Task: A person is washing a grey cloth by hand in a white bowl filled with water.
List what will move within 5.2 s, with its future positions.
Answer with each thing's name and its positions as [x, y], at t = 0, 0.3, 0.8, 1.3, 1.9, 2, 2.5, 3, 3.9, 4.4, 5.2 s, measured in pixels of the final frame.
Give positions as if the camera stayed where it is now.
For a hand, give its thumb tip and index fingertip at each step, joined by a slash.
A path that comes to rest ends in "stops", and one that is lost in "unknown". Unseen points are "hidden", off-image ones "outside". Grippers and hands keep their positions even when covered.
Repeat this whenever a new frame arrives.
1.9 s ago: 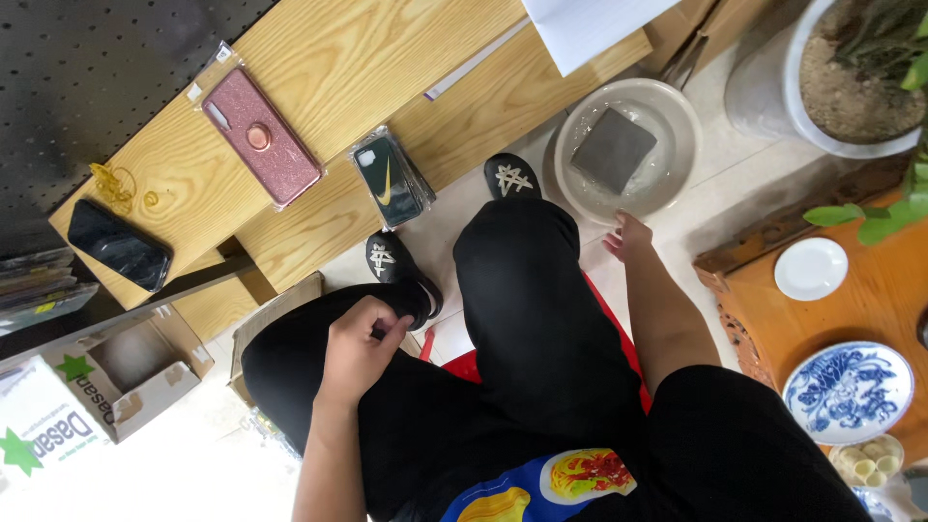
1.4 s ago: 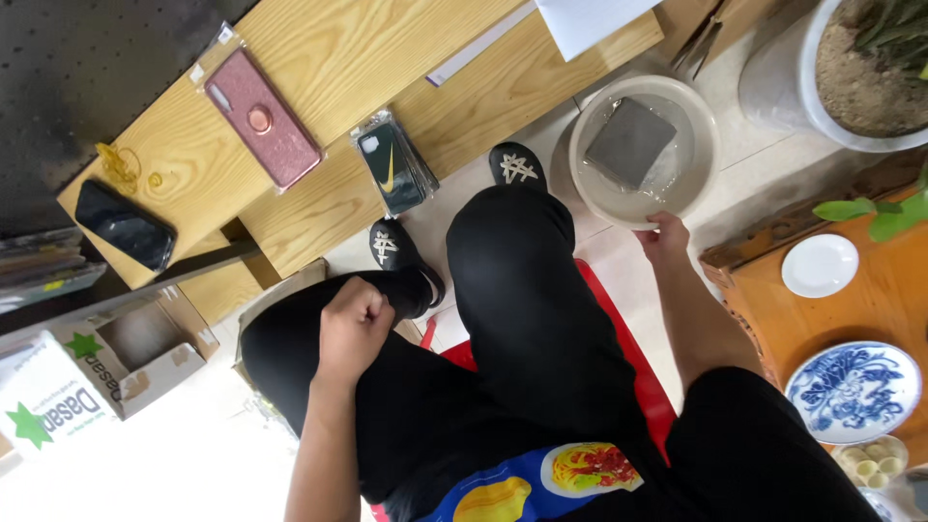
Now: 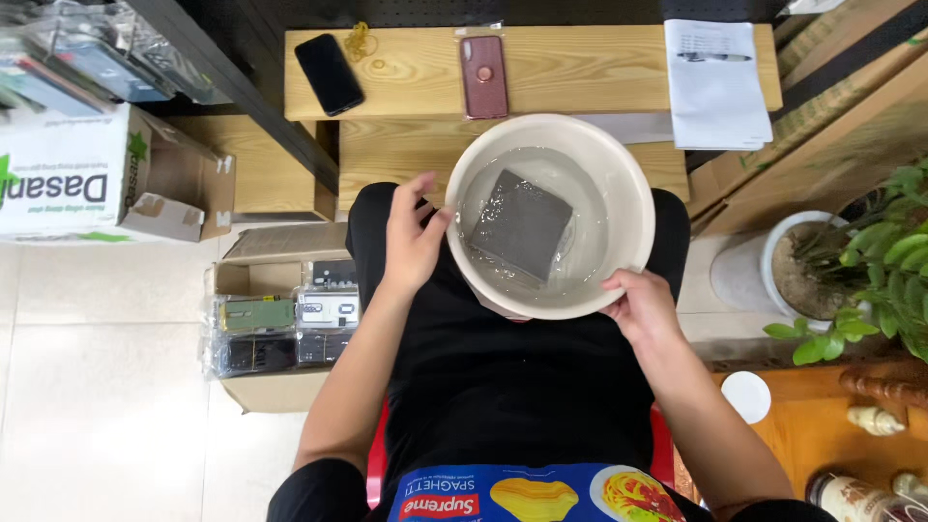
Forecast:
white plastic bowl: [550, 216] [517, 235] stops
grey cloth: [521, 225] [521, 225] [521, 225] [500, 230] [518, 230] [517, 234] [510, 243] [509, 239] [518, 237] [509, 223] [518, 245]
left hand: [447, 214]/[433, 182] [459, 209]/[456, 187] [474, 221]/[467, 214] [473, 242]/[462, 218] [500, 263]/[490, 255] [502, 260]/[483, 244] [506, 234]/[495, 236] [508, 224]/[504, 229] [516, 214]/[526, 229] [483, 230]/[471, 211] [513, 211]/[520, 220]
right hand: [603, 287]/[615, 279] [564, 300]/[571, 293] [574, 320]/[568, 329] [501, 294]/[492, 260] [528, 239]/[529, 239] [535, 229]/[537, 234] [525, 258]/[530, 245] [515, 216]/[522, 226] [527, 202]/[519, 222] [532, 232]/[544, 224] [522, 198]/[520, 217]

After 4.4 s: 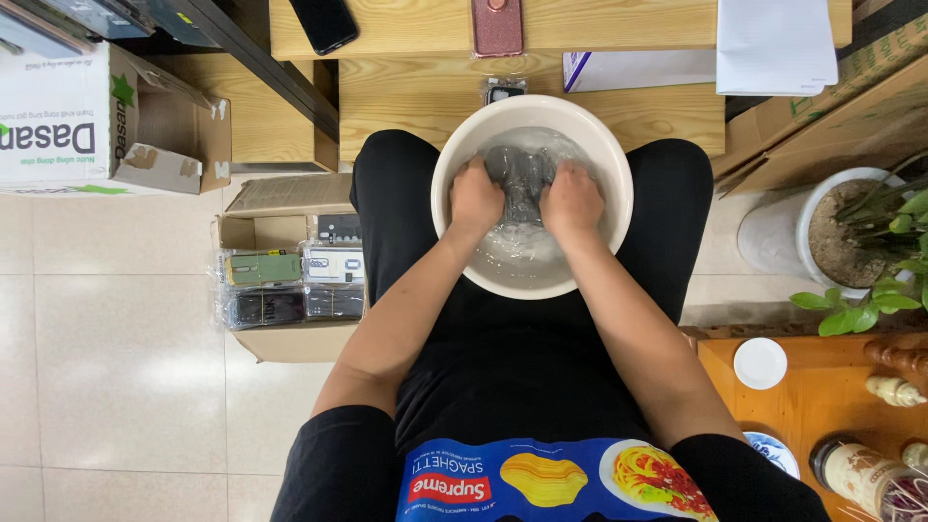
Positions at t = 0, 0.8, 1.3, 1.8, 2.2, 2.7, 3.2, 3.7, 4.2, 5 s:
grey cloth: [519, 184] [530, 208] [520, 208] [519, 192] [521, 195] [529, 215] [514, 216] [520, 196] [523, 211] [517, 214]
left hand: [493, 188]/[479, 167] [525, 167]/[533, 177] [509, 163]/[520, 176] [508, 180]/[484, 171] [513, 163]/[505, 177] [529, 171]/[535, 187] [508, 160]/[516, 172] [489, 190]/[477, 177] [524, 165]/[534, 178] [513, 157]/[523, 171]
right hand: [546, 191]/[560, 182] [536, 153]/[533, 174] [524, 177]/[519, 195] [530, 180]/[547, 186] [538, 167]/[543, 187] [533, 155]/[531, 175] [517, 174]/[509, 193] [551, 184]/[562, 179] [528, 155]/[523, 173] [518, 171]/[513, 194]

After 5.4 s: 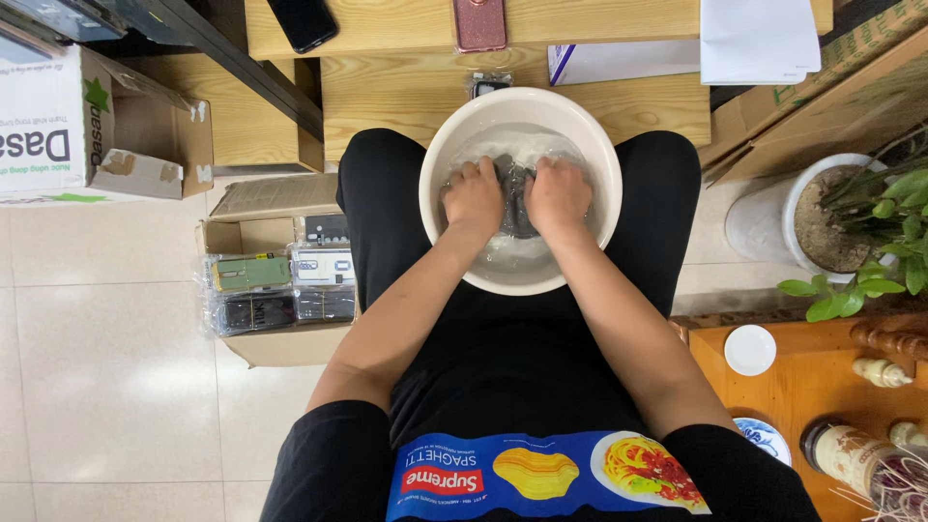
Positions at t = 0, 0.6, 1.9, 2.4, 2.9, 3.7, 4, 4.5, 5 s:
left hand: [493, 189]/[484, 179] [502, 186]/[497, 169] [491, 194]/[479, 174] [482, 157]/[476, 172] [492, 190]/[470, 173] [516, 195]/[481, 181] [488, 166]/[479, 179] [520, 156]/[528, 174] [499, 146]/[518, 165]
right hand: [527, 184]/[543, 183] [550, 135]/[555, 141] [544, 178]/[551, 163] [530, 170]/[546, 177] [549, 188]/[561, 155] [544, 196]/[559, 174] [538, 174]/[555, 183] [530, 148]/[525, 166] [516, 164]/[517, 187]

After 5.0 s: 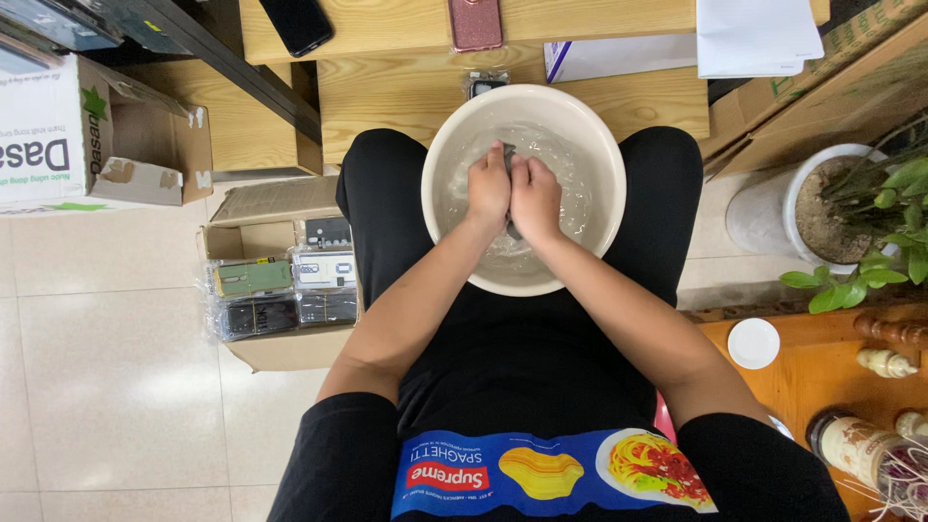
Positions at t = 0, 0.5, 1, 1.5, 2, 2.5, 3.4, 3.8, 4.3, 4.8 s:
grey cloth: [510, 188] [513, 184] [522, 188] [509, 187] [516, 190] [514, 183] [505, 187] [502, 198] [513, 192] [511, 213]
left hand: [497, 144]/[517, 162] [514, 163]/[490, 162] [515, 156]/[528, 180] [497, 141]/[513, 161] [507, 147]/[494, 154] [493, 160]/[480, 162] [501, 146]/[516, 154] [478, 150]/[486, 164] [499, 155]/[509, 176] [508, 150]/[525, 162]
right hand: [515, 161]/[516, 185] [522, 170]/[539, 170] [536, 145]/[529, 150] [519, 164]/[510, 185] [515, 169]/[528, 177] [531, 168]/[546, 170] [512, 151]/[507, 175] [505, 167]/[517, 189] [528, 144]/[517, 160] [510, 157]/[511, 181]

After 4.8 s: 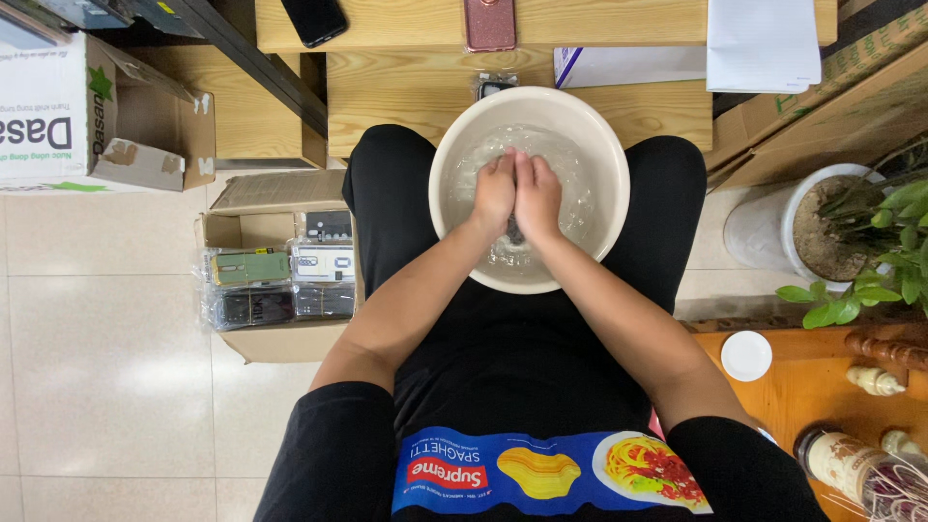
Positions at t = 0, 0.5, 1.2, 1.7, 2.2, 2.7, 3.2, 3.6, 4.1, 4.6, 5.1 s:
grey cloth: [515, 215] [503, 215] [520, 193] [520, 206] [514, 196] [518, 200] [540, 172] [525, 173] [517, 180] [549, 167] [551, 154]
left hand: [514, 152]/[530, 164] [490, 142]/[504, 160] [515, 161]/[517, 169] [520, 157]/[533, 180] [502, 153]/[486, 156] [511, 167]/[490, 175] [502, 171]/[493, 171] [502, 181]/[488, 155] [495, 207]/[487, 184] [526, 191]/[521, 131] [568, 208]/[538, 121]
right hand: [517, 158]/[516, 183] [506, 178]/[504, 198] [537, 157]/[533, 173] [526, 145]/[530, 172] [536, 165]/[549, 175] [530, 165]/[546, 182] [558, 120]/[585, 151] [547, 172]/[560, 154] [551, 178]/[556, 175] [558, 113]/[569, 126] [559, 95]/[574, 109]

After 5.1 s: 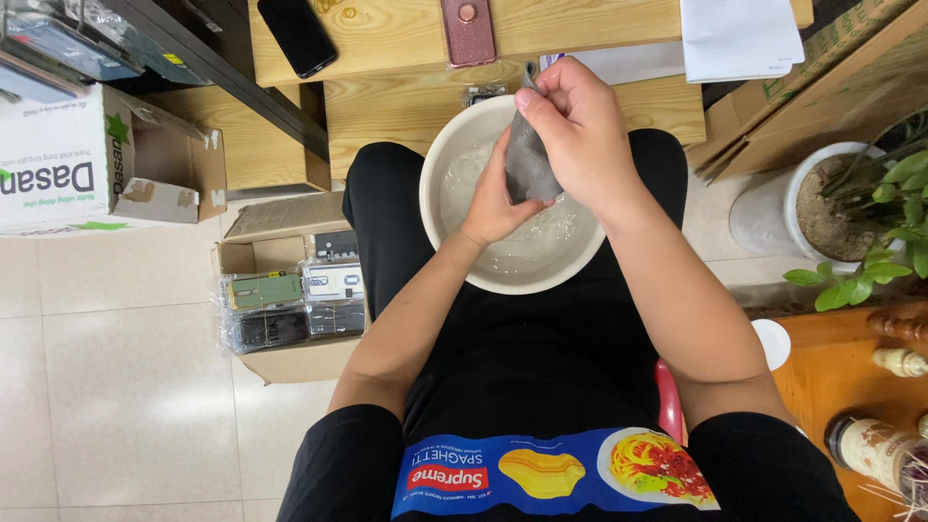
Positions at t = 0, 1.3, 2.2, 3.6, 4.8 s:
grey cloth: [528, 157] [513, 177] [534, 228] [541, 218] [509, 184]
left hand: [552, 207]/[517, 127] [519, 153]/[527, 125] [518, 193]/[527, 188] [536, 196]/[542, 168] [525, 206]/[514, 211]
right hand: [524, 101]/[539, 113] [526, 139]/[502, 139] [500, 241]/[506, 236] [510, 221]/[515, 218] [510, 171]/[515, 171]

